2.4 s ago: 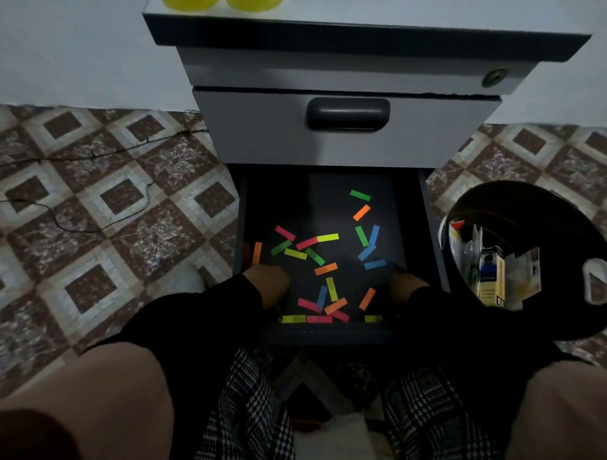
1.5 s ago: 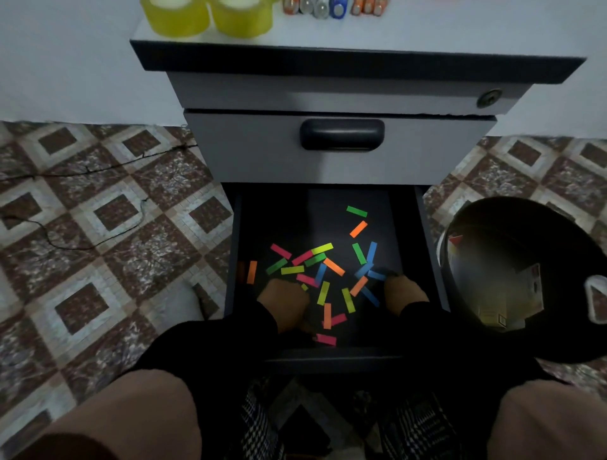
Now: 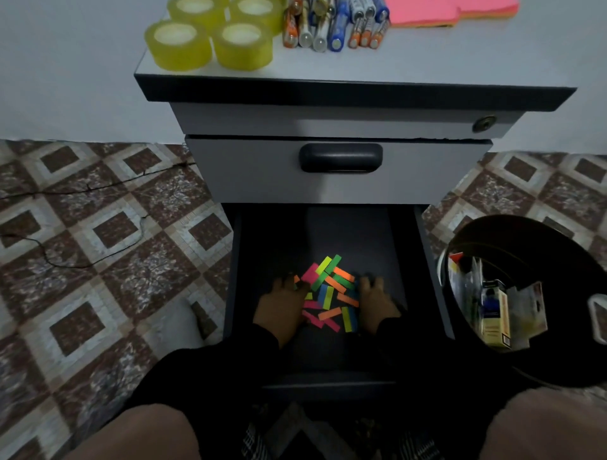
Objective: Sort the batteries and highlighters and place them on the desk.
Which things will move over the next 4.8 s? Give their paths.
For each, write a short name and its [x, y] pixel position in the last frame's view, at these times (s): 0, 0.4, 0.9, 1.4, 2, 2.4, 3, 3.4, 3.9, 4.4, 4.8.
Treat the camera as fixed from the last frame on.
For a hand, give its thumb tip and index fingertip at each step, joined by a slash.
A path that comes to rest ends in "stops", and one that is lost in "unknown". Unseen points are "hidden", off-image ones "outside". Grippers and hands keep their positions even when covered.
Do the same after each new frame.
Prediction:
bunch of green, yellow and orange sticky tabs: hidden hidden hidden [294, 293] [296, 287] [357, 216] [436, 50] [431, 39] [420, 54] stops
bunch of orange, yellow, pink and blue sticky tabs: hidden hidden [326, 303] [333, 297] [353, 277] [419, 212] outside [481, 3] [463, 44] stops
left hand: [306, 311]/[310, 279] [309, 311]/[308, 279] [302, 297]/[303, 277] [293, 290]/[297, 290] [299, 288]/[296, 285] [359, 215]/[354, 211] [441, 44]/[441, 35] [413, 35]/outside [426, 11]/outside [401, 78]/[380, 94] [315, 251]/[307, 247]
right hand: [362, 306]/[360, 277] [333, 306]/[347, 267] [335, 301]/[325, 287] [329, 300]/[331, 295] [358, 293]/[356, 290] [408, 231]/[415, 217] [465, 32]/outside [470, 40]/[470, 35] [471, 36]/[475, 14] [465, 53]/[453, 63] [385, 248]/[379, 242]

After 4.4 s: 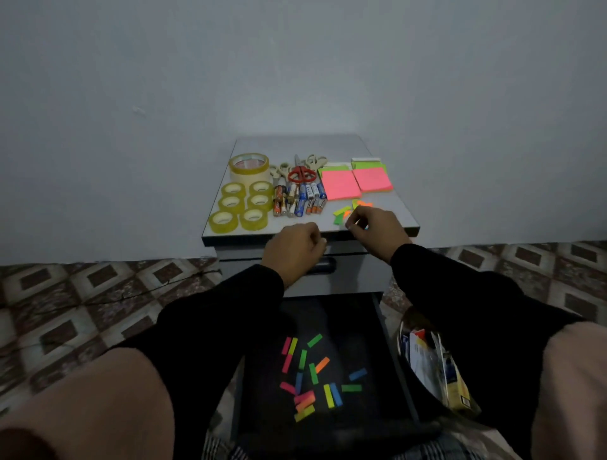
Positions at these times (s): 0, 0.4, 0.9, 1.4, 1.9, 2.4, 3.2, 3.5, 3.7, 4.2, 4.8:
bunch of pink, orange and yellow sticky tabs: [304, 405] [304, 405] [304, 405] [307, 402] [308, 402] [308, 407] [307, 351] [317, 301] [328, 262] [344, 209] [343, 213]
bunch of blue, yellow and green sticky tabs: [338, 394] [338, 394] [338, 394] [332, 389] [325, 383] [327, 370] [332, 348] [340, 296] [349, 258] [364, 204] [364, 210]
left hand: [323, 236]/[316, 242] [296, 326]/[291, 325] [302, 391]/[294, 382] [305, 410]/[302, 373] [303, 396]/[306, 378] [304, 395]/[304, 385] [305, 354]/[305, 353] [317, 306]/[316, 301] [328, 267]/[323, 260] [343, 210]/[341, 208] [336, 192]/[338, 186]
right hand: [351, 223]/[350, 225] [341, 322]/[339, 319] [348, 374]/[356, 359] [326, 407]/[349, 363] [333, 390]/[334, 360] [336, 379]/[333, 380] [336, 352]/[338, 348] [343, 305]/[351, 305] [350, 269]/[358, 260] [366, 212]/[371, 207] [375, 207]/[380, 192]

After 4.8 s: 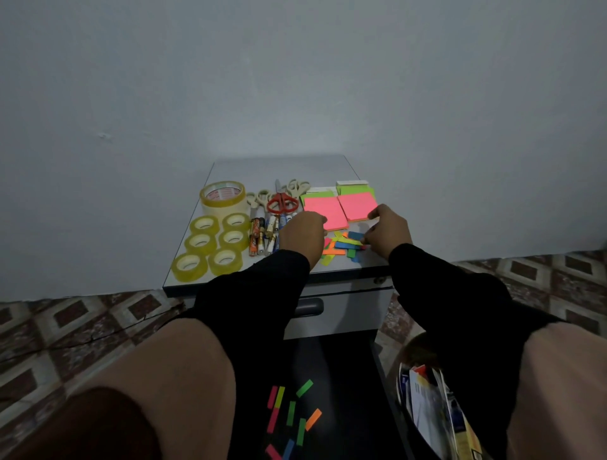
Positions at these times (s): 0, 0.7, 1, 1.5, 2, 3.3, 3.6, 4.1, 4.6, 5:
bunch of pink and yellow sticky tabs: [275, 405] [275, 405] [275, 405] [275, 405] [268, 407] [279, 422] [277, 423] [266, 417] [261, 419] [262, 440]
bunch of green, orange, pink and blue sticky tabs: hidden hidden hidden [302, 411] [304, 417] [296, 416] [297, 416] [300, 426] [304, 437] [289, 458]
left hand: [319, 224]/[322, 216] [289, 298]/[283, 303] [271, 366]/[268, 368] [269, 426]/[278, 403] [263, 419]/[274, 401] [280, 421]/[276, 412] [271, 419]/[271, 414] [260, 419]/[263, 412] [253, 408]/[259, 405] [253, 421]/[257, 411]
right hand: [364, 238]/[369, 221] [327, 304]/[326, 300] [321, 365]/[314, 364] [313, 407]/[301, 400] [315, 413]/[298, 396] [302, 411]/[296, 396] [302, 414]/[291, 396] [309, 409]/[306, 390] [302, 431]/[298, 423] [297, 445]/[286, 434]

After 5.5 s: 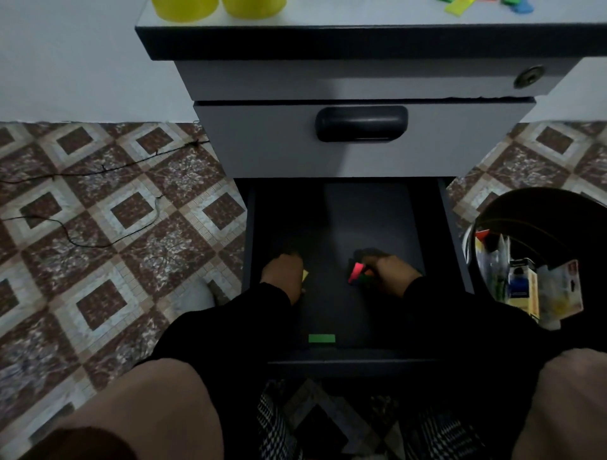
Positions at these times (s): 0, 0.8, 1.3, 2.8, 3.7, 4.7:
bunch of pink and yellow sticky tabs: [304, 276] [307, 270] [309, 266] [267, 234] [271, 237] [436, 5]
bunch of green, orange, pink and blue sticky tabs: [358, 272] [316, 333] [318, 334] hidden [325, 288] outside
left hand: [298, 286]/[290, 263] [293, 267]/[291, 262] [301, 265]/[298, 266] [267, 227]/[272, 225] [272, 231]/[277, 229] [433, 12]/outside
right hand: [357, 274]/[352, 251] [321, 326]/[321, 320] [331, 336]/[321, 329] [301, 307]/[297, 290] [320, 299]/[324, 289] [494, 15]/outside

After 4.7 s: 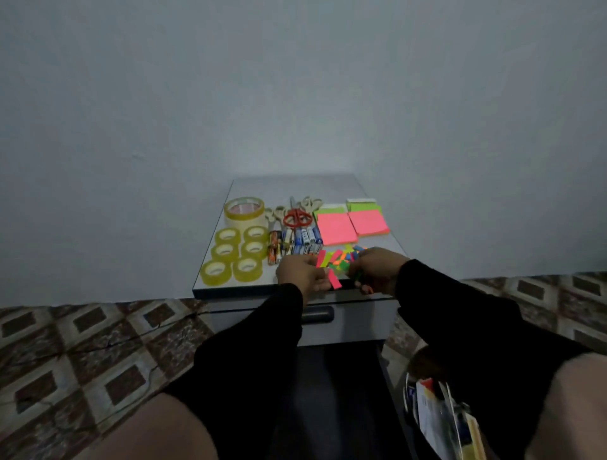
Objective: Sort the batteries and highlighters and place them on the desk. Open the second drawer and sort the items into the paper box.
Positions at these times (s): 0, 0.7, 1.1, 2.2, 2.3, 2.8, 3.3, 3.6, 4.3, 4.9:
gray drawer with dark interior: [332, 403] [332, 403] [332, 403] [332, 403] [332, 403] [314, 444] [310, 418] [306, 392] [300, 360] [300, 360]
bunch of pink and yellow sticky tabs: [328, 268] [338, 257] stops
bunch of green, orange, pink and blue sticky tabs: [353, 267] [360, 246] [365, 254] stops
left hand: [325, 275]/[324, 267] [319, 243]/[334, 236] [315, 241]/[327, 233] outside outside outside [246, 458]/[241, 433] [245, 411]/[224, 421] [234, 363]/[240, 362] [210, 347]/[232, 349]
right hand: [350, 275]/[352, 273] [356, 249]/[351, 231] [363, 244]/[357, 224] outside outside outside [365, 432]/[351, 412] [365, 400]/[365, 396] [329, 340]/[322, 343] [321, 337]/[309, 323]

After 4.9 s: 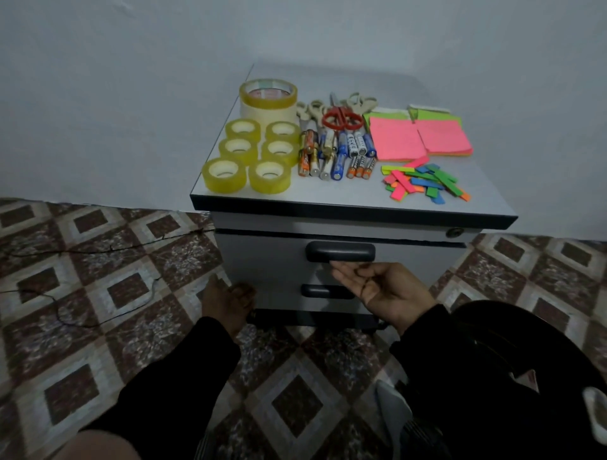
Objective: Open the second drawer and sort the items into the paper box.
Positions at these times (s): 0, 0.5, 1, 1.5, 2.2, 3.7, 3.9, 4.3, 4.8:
gray drawer with cardboard dividers: [339, 258] [339, 258] [337, 281] [342, 298] [348, 372] [345, 421] stops
left hand: [214, 273]/[239, 277] [256, 276]/[252, 267] [281, 272]/[275, 231] [279, 303]/[278, 279] [253, 435]/[268, 387] outside/[252, 445] outside/[254, 444] unknown
right hand: [356, 282]/[340, 263] [363, 270]/[365, 267] [352, 288]/[346, 288] [404, 323]/[396, 285] [432, 446]/[423, 417] outside outside unknown

